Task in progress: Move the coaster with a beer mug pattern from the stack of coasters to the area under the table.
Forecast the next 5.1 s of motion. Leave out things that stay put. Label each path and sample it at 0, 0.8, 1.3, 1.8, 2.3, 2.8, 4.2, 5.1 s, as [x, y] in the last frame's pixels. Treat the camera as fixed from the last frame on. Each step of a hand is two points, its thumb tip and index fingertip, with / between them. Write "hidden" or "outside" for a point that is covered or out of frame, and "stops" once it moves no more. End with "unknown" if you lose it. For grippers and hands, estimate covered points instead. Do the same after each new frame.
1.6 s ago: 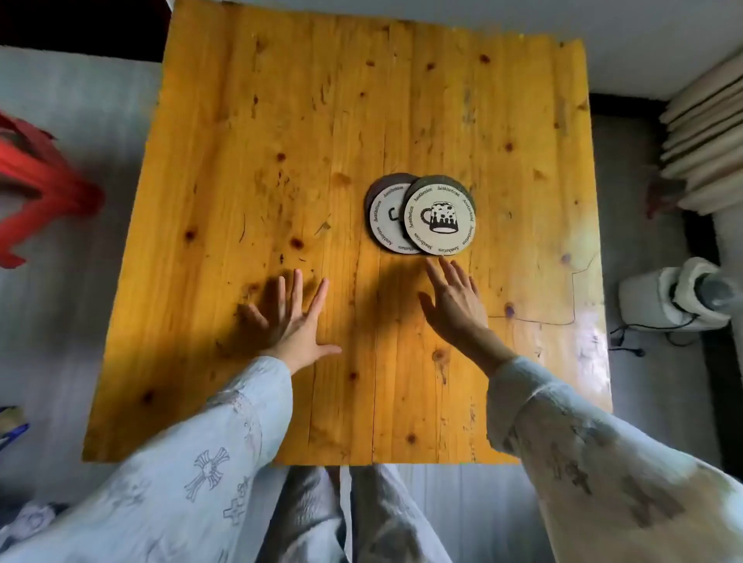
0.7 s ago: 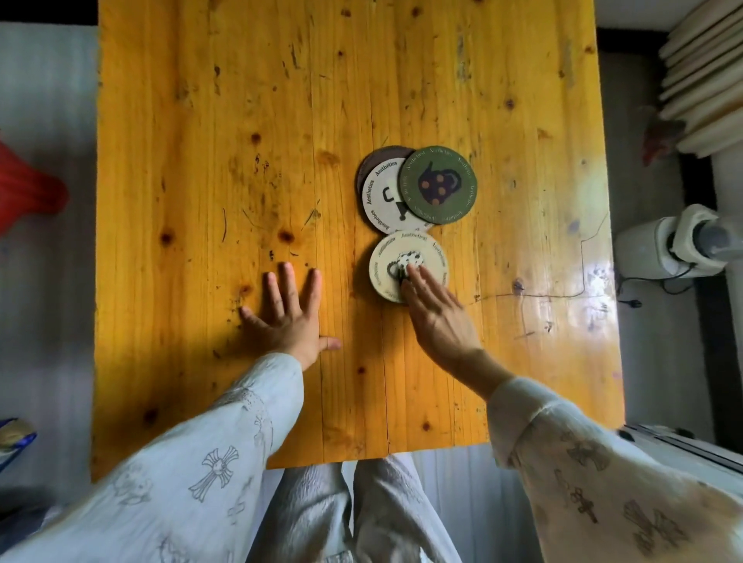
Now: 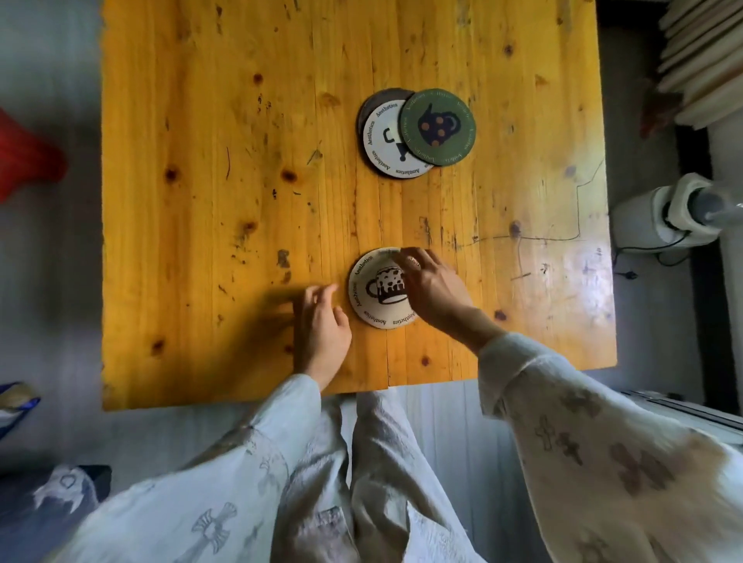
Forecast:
cream coaster with beer mug pattern: [387, 288] [378, 323] [381, 325] [383, 335] [385, 347] stops
left hand: [337, 305]/[333, 278] [329, 300]/[327, 275] [344, 333]/[342, 321] [345, 347]/[343, 323] [347, 354]/[346, 328] [346, 362]/[345, 331] [698, 407]/[685, 383] outside/[742, 172]
right hand: [406, 275]/[394, 252] [420, 309]/[416, 304] [414, 304]/[403, 292] [422, 306]/[406, 299] [424, 331]/[414, 320] [420, 335]/[412, 322] outside outside

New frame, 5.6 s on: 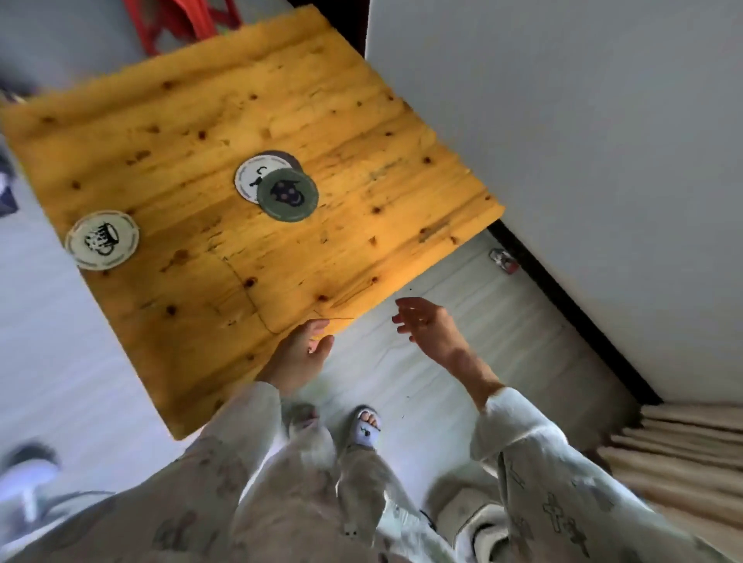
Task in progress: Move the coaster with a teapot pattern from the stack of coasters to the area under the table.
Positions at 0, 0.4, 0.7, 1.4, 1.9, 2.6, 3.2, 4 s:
green coaster with teapot pattern: [288, 195] [288, 195] [288, 195] [292, 202] [335, 257] [331, 285] [341, 285] [344, 287]
left hand: [330, 338]/[328, 324] [290, 312]/[266, 287] [278, 288]/[235, 246] [275, 295]/[231, 247] [274, 294]/[233, 249] [284, 311]/[272, 285] [308, 296]/[309, 293] [313, 292]/[313, 283]
right hand: [407, 315]/[396, 306] [346, 265]/[340, 263] [315, 231]/[314, 222] [281, 200]/[262, 182] [338, 218]/[340, 225] [348, 252]/[345, 253] [360, 268]/[349, 257] [366, 277]/[361, 269]

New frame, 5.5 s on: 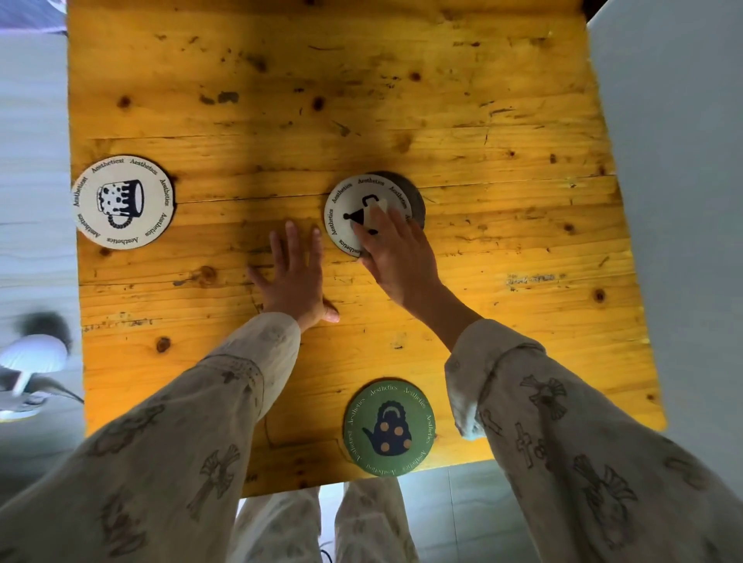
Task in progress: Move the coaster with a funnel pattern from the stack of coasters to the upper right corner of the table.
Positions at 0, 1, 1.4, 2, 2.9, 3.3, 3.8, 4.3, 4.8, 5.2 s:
white coaster with funnel pattern: [367, 216] [477, 251] [498, 241] [546, 180] [578, 172] stops
left hand: [342, 321]/[315, 225] [479, 290]/[468, 234] [474, 277]/[498, 224] [525, 202]/[540, 175] [552, 189]/[572, 167] [556, 192]/[573, 168] [488, 293]/[484, 262] [262, 440]/[253, 400] outside outside
right hand: [366, 251]/[360, 216] [549, 299]/[562, 266] [546, 298]/[559, 268] [544, 298]/[558, 268] [545, 297]/[557, 268] [544, 297]/[557, 267] [544, 299]/[559, 268] [362, 413]/[366, 378] [44, 449]/[71, 399] outside

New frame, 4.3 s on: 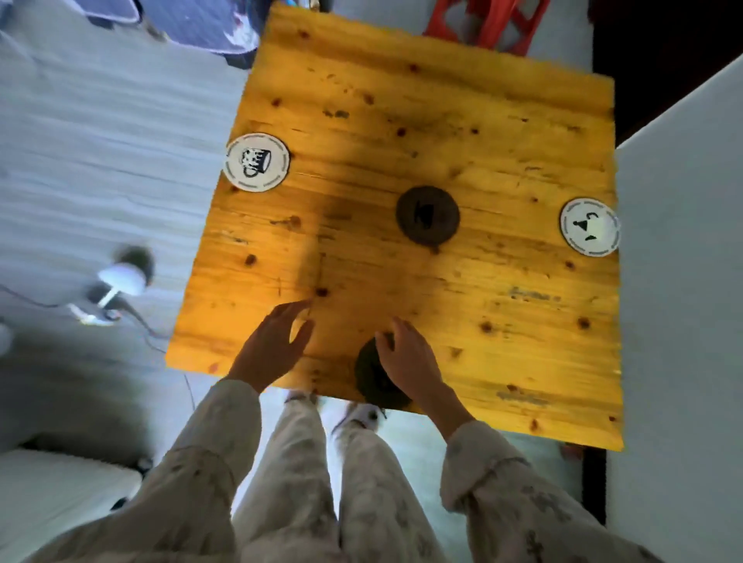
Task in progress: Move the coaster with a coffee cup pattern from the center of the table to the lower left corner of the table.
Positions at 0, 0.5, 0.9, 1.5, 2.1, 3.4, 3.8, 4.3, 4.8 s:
brown coaster with coffee cup pattern: [427, 215] [427, 215] [427, 215] [427, 215] [427, 215] [427, 215] [427, 215] [432, 216] [432, 169]
left hand: [310, 324]/[309, 300] [127, 291]/[142, 271] outside outside outside outside/[473, 2] [453, 87]/[492, 112] [448, 101]/[496, 123] [448, 100]/[494, 125]
right hand: [379, 332]/[387, 316] [187, 278]/[204, 260] [65, 176]/[85, 163] outside outside [424, 18]/[434, 43] [429, 128]/[433, 154] [426, 193]/[439, 215] [426, 149]/[429, 163]

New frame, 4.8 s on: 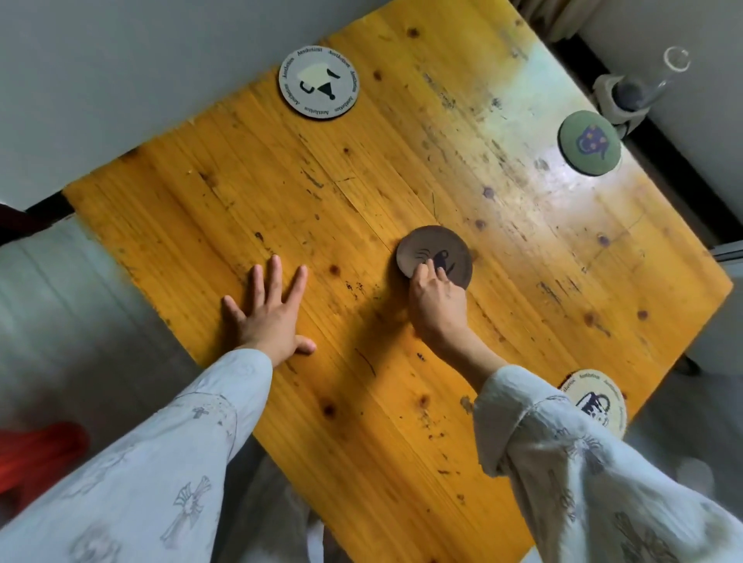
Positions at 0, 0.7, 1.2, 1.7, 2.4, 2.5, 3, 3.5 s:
brown coaster with coffee cup pattern: [434, 263] [380, 318] [344, 353] [309, 352] [271, 368] [270, 372] [272, 376] [274, 377]
left hand: [317, 343]/[302, 263] [315, 342]/[302, 262] [258, 348]/[274, 316] [237, 388]/[267, 331] [193, 410]/[230, 349] [191, 411]/[230, 350] [192, 416]/[232, 353] [270, 372]/[262, 311]
right hand: [427, 289]/[426, 276] [395, 309]/[416, 288] [372, 369]/[391, 355] [339, 344]/[351, 326] [310, 361]/[317, 348] [311, 366]/[318, 352] [314, 369]/[322, 355] [336, 367]/[351, 336]

